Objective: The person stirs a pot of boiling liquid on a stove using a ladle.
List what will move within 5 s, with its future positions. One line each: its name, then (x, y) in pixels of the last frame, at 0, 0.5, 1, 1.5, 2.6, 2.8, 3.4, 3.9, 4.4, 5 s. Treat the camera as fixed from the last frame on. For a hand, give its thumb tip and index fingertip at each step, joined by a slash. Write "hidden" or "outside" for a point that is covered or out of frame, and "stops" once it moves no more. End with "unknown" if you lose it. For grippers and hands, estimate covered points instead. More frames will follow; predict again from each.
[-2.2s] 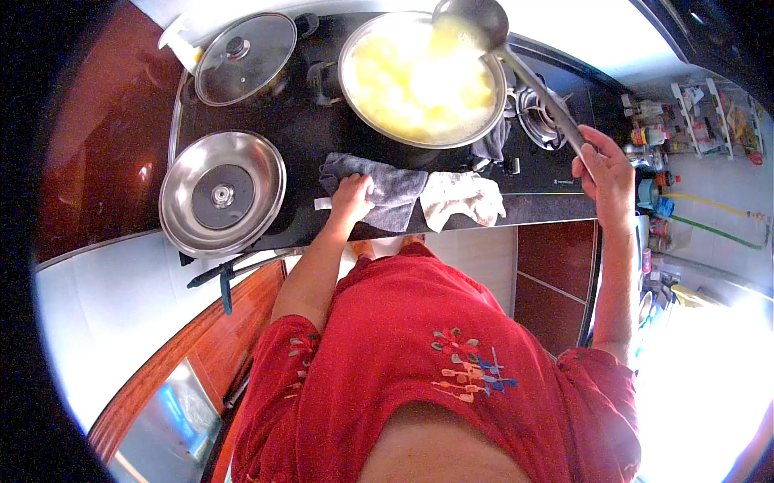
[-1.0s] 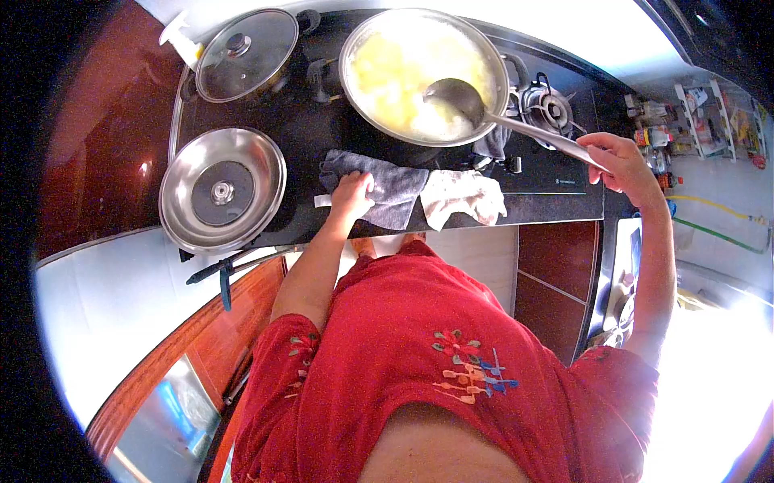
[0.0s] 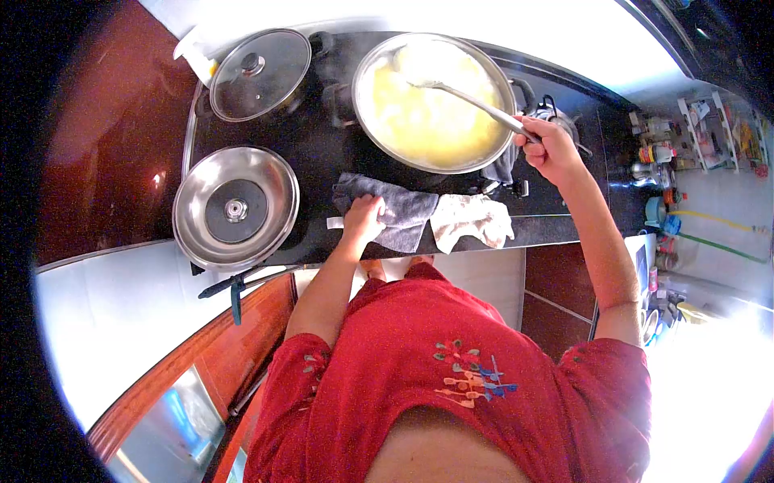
long-handled metal ladle: (466, 98) (510, 114) (557, 88) (515, 104) (483, 155) (503, 141) (594, 87) (543, 159) (505, 155) (468, 98)
right hand: (525, 120)/(512, 120) (567, 151)/(554, 145) (597, 167)/(601, 150) (544, 153)/(545, 135) (541, 188)/(529, 183) (561, 188)/(551, 179) (629, 183)/(637, 163) (613, 216)/(610, 197) (545, 222)/(549, 195) (505, 157)/(508, 136)

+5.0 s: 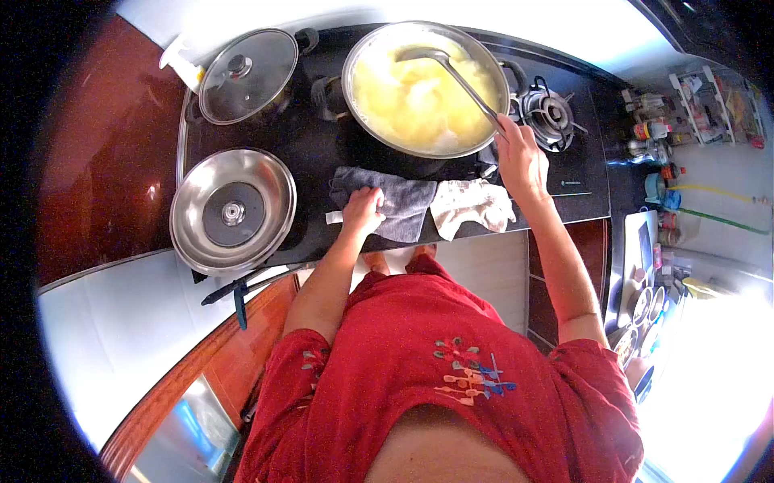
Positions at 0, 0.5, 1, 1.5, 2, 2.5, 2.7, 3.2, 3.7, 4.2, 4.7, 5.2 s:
long-handled metal ladle: (460, 81) (439, 100) (500, 144) (485, 136) (472, 85) (484, 128) (481, 133) (532, 80) (530, 81) (472, 115) stops
left hand: (379, 215)/(376, 203) (381, 217)/(376, 203) (379, 215)/(376, 203) (380, 215)/(376, 203) (380, 216)/(376, 203) (381, 216)/(376, 203) (379, 215)/(376, 203) (380, 217)/(376, 203) (380, 216)/(376, 203) (375, 215)/(374, 202) (394, 231)/(387, 209) (445, 230)/(457, 202)
right hand: (502, 137)/(503, 117) (492, 147)/(494, 129) (561, 194)/(562, 171) (531, 190)/(536, 167) (513, 133)/(517, 118) (532, 151)/(525, 165) (544, 158)/(536, 173) (593, 140)/(577, 148) (568, 144)/(570, 129) (523, 161)/(527, 147) (524, 187)/(520, 183) (481, 179)/(495, 163)

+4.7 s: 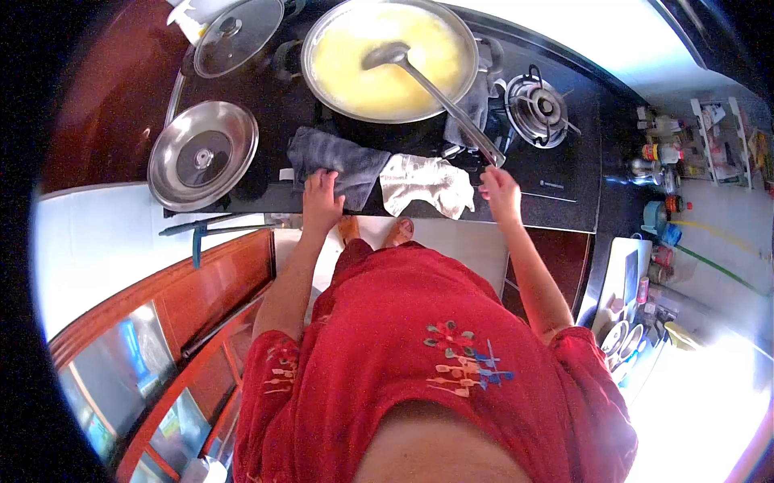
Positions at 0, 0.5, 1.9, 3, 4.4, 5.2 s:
long-handled metal ladle: (435, 94) (435, 94) (435, 94) (429, 89) (474, 83) (469, 45)
left hand: (339, 196)/(334, 172) (393, 205)/(408, 177) (386, 209)/(404, 185) (391, 212)/(405, 184) (393, 212)/(403, 186) (350, 217)/(349, 187)
right hand: (486, 174)/(485, 170) (439, 158)/(460, 144) (441, 157)/(456, 144) (472, 143)/(477, 124) (542, 98)/(539, 111) (540, 94)/(533, 96)

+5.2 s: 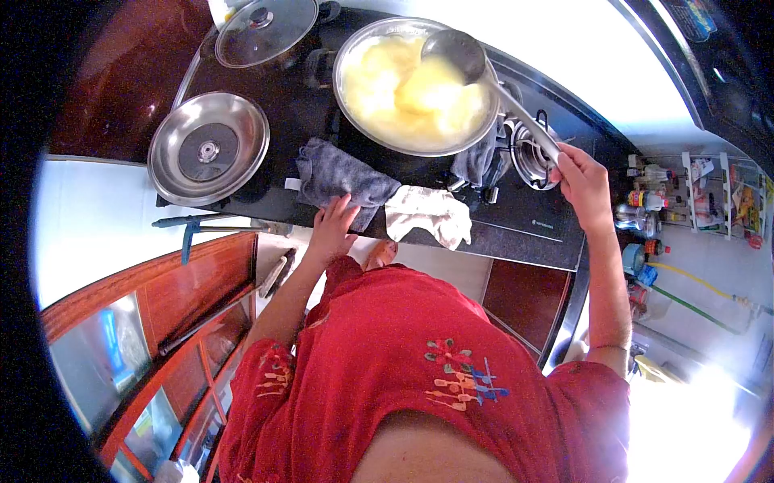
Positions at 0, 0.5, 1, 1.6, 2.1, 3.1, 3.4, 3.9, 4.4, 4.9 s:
long-handled metal ladle: (505, 97) (481, 76) (422, 80) (435, 140) (499, 149) (439, 79) (466, 63) (513, 97) (498, 143) (530, 103)
left hand: (352, 236)/(355, 207) (347, 239)/(348, 213) (341, 226)/(347, 196) (337, 203)/(346, 181) (337, 198)/(344, 179) (334, 190)/(341, 179) (333, 190)/(341, 179) (332, 189)/(340, 178) (335, 191)/(342, 180) (341, 215)/(344, 188)
right hand: (560, 154)/(551, 152) (494, 137)/(503, 120) (443, 147)/(449, 127) (493, 213)/(486, 191) (555, 221)/(552, 202) (496, 131)/(483, 105) (514, 108)/(511, 81) (565, 136)/(559, 129) (554, 157)/(541, 153) (586, 164)/(576, 151)

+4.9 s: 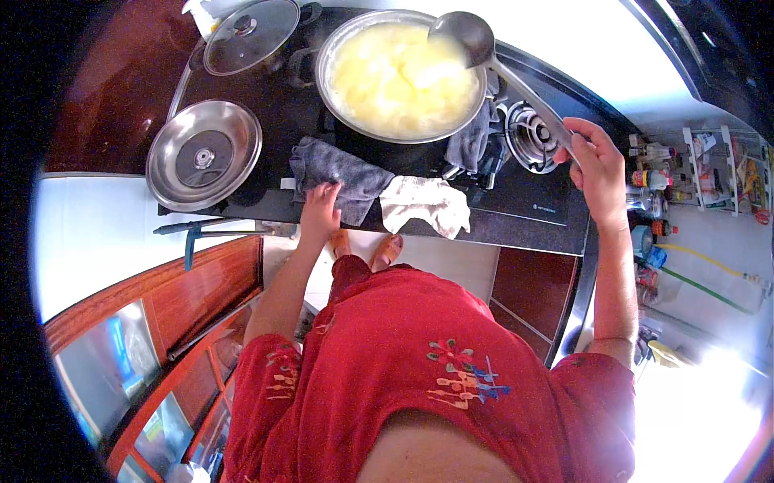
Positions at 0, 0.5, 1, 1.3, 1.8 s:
long-handled metal ladle: (513, 80) (474, 85) (461, 87) (433, 85) (413, 106)
left hand: (336, 211)/(338, 184) (337, 248)/(335, 231) (348, 216)/(347, 182) stops
right hand: (575, 135)/(565, 123) (523, 152)/(522, 129) (500, 145)/(502, 126) (464, 137)/(466, 119) (465, 168)/(461, 148)

